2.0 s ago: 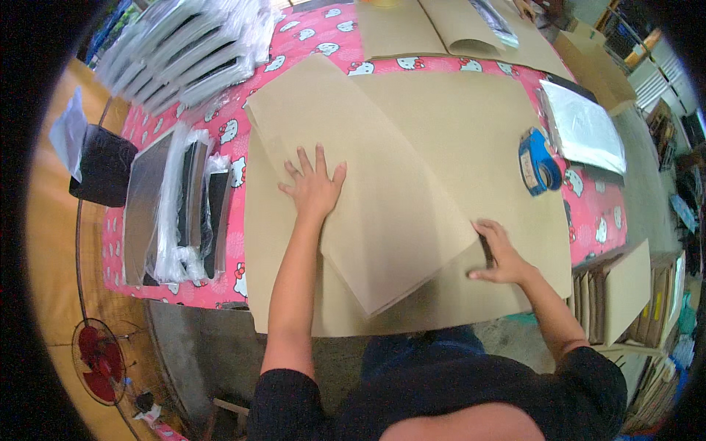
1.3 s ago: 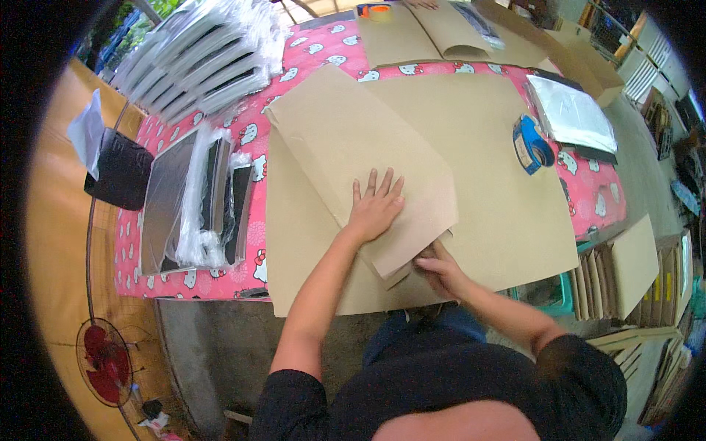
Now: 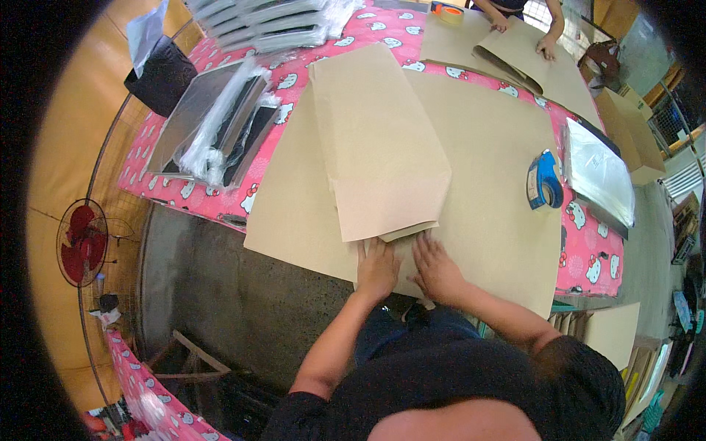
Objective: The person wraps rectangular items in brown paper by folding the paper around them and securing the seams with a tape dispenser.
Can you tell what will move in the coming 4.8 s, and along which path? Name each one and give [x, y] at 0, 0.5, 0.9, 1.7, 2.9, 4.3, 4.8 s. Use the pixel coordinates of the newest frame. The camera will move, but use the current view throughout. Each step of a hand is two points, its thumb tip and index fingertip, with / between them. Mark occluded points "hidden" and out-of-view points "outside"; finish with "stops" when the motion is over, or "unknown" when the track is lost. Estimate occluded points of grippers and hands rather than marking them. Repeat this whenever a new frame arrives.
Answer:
brown paper-wrapped package: [377, 141] [379, 141] [380, 142] [373, 132] [365, 123] [361, 142] [359, 141]
blue tape dispenser: [544, 182] [544, 182] [544, 182] [544, 182] [544, 182] [541, 166] [377, 153]
left hand: [391, 254]/[375, 235] [349, 192]/[348, 200] [377, 240]/[383, 242] [384, 209]/[382, 167] [357, 218]/[358, 181] [334, 216]/[292, 195] [338, 210]/[293, 199]
right hand: [418, 265]/[427, 240] [437, 172]/[435, 179] [386, 190]/[389, 176] [417, 199]/[407, 154] [427, 186]/[417, 169] [504, 177]/[533, 159] [390, 180]/[377, 135]

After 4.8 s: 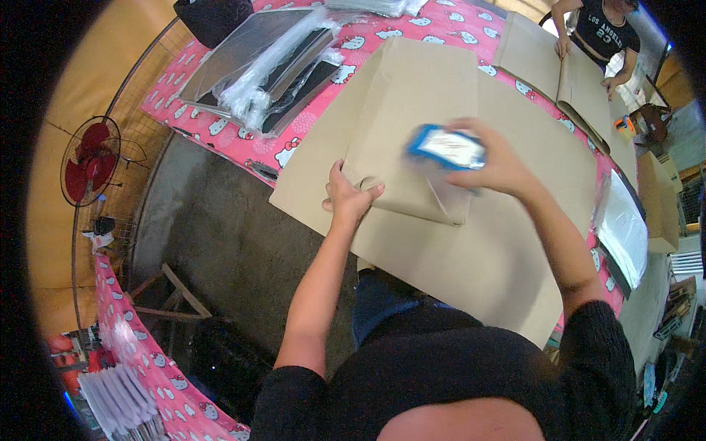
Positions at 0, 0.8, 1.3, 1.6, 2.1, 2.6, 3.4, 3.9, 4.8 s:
brown paper-wrapped package: [419, 127] [421, 124] [421, 121] [419, 124] [408, 123] [434, 150] [451, 136] [445, 141] [452, 139]
blue tape dispenser: [447, 149] [492, 193] [576, 221] [560, 219] [560, 229] stops
left hand: [380, 190]/[335, 165] [391, 180]/[373, 141] [415, 175]/[391, 137] [388, 162]/[371, 127] [438, 225]/[439, 214] [405, 122]/[370, 108] [402, 211]/[424, 186] [404, 172]/[432, 152] [398, 181]/[381, 151]
right hand: [456, 181]/[453, 130] [483, 188]/[476, 166] [562, 213]/[579, 203] [534, 230]/[560, 208] [349, 111]/[364, 108] [502, 149]/[506, 162] [470, 233]/[492, 216] [358, 204]/[377, 191] [455, 214]/[478, 201]

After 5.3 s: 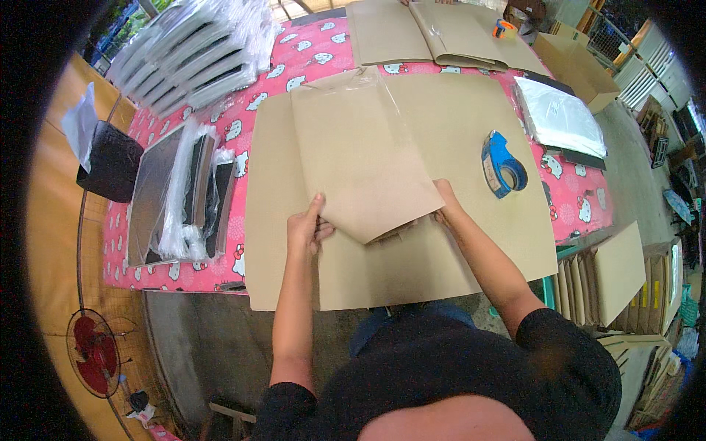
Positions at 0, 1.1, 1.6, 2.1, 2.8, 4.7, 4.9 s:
brown paper-wrapped package: [362, 151] [357, 154] [356, 155] [356, 154] [357, 151] [350, 148] [340, 146]
left hand: [319, 195]/[323, 211] [324, 195]/[332, 206] [323, 196]/[334, 201] [332, 173]/[334, 167] [427, 175]/[424, 164] [348, 176]/[338, 154] [356, 201]/[345, 172]
right hand: [416, 185]/[418, 196] [411, 180]/[404, 185] [403, 194]/[394, 194] [360, 188]/[357, 164] [425, 199]/[422, 202] [370, 192]/[361, 161] [372, 205]/[362, 171]

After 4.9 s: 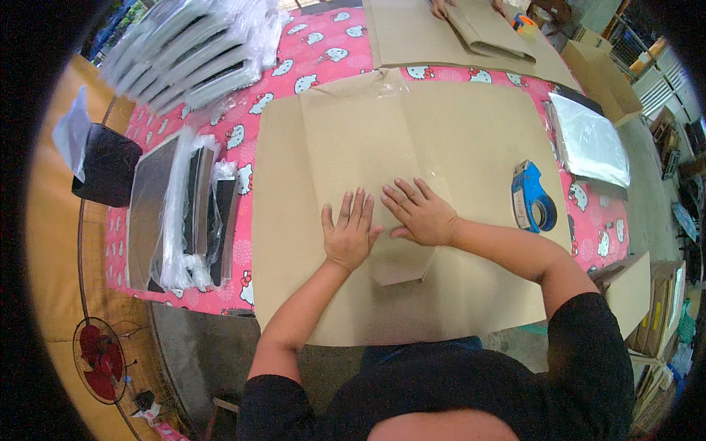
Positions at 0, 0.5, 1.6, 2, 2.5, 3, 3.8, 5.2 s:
brown paper-wrapped package: [364, 163] [366, 153] [361, 169] [364, 189] [369, 185] [366, 185] [367, 194] [380, 217]
blue tape dispenser: [532, 198] [532, 198] [532, 198] [532, 198] [532, 198] [520, 189] [472, 241] hidden
left hand: [378, 225]/[368, 193] [377, 233]/[369, 186] [330, 242]/[336, 222] [353, 275]/[347, 260] [360, 253]/[305, 224] [355, 249]/[300, 226] [353, 246]/[299, 237] [268, 265]/[242, 225]
right hand: [396, 233]/[388, 194] [433, 217]/[421, 174] [415, 232]/[404, 213] [397, 270]/[404, 250] [348, 224]/[363, 197] [504, 212]/[519, 169] [477, 245]/[455, 211] [462, 277]/[506, 214]

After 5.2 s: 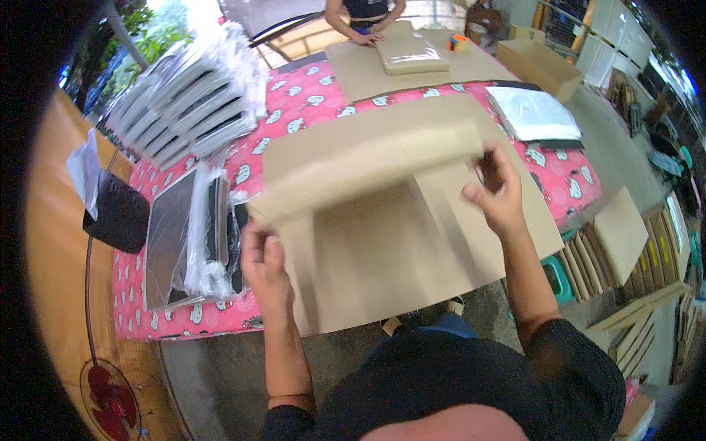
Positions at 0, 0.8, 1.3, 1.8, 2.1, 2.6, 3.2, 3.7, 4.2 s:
brown paper-wrapped package: [370, 171] [582, 142] [555, 201] [506, 192] [552, 118] [457, 137] [655, 183] [641, 220] [639, 228]
left hand: [289, 232]/[262, 214] [440, 193]/[438, 178] [463, 182]/[454, 147] [404, 220]/[380, 213] [389, 176]/[393, 166] [387, 208]/[380, 207] [606, 180]/[598, 177] [593, 214]/[585, 204] [599, 220]/[593, 209]
right hand: [440, 199]/[458, 153] [559, 161]/[573, 119] [475, 198]/[487, 137] [491, 199]/[499, 161] [564, 166]/[570, 129] [480, 218]/[492, 194] [644, 240]/[641, 246] [626, 258]/[623, 267] [625, 272]/[624, 278]

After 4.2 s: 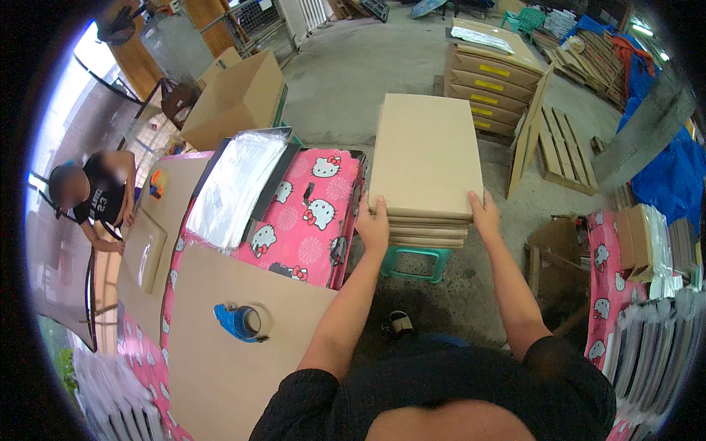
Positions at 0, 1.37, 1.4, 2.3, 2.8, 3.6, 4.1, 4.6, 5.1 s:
brown paper-wrapped package: [427, 154] [405, 179] stops
bundle of plastic-wrapped dark panels: hidden outside outside outside [180, 409] [203, 384] [224, 392] [220, 397] [191, 399]
left hand: [381, 195]/[366, 188] outside outside outside outside [225, 417]/[237, 419] [232, 410]/[243, 410] [231, 416]/[242, 419] [236, 436]/[223, 434]
right hand: [471, 190]/[479, 186] outside outside outside [221, 400]/[203, 358] [235, 369]/[244, 355] [238, 369]/[259, 352] [246, 380]/[254, 363] [247, 392]/[233, 367]

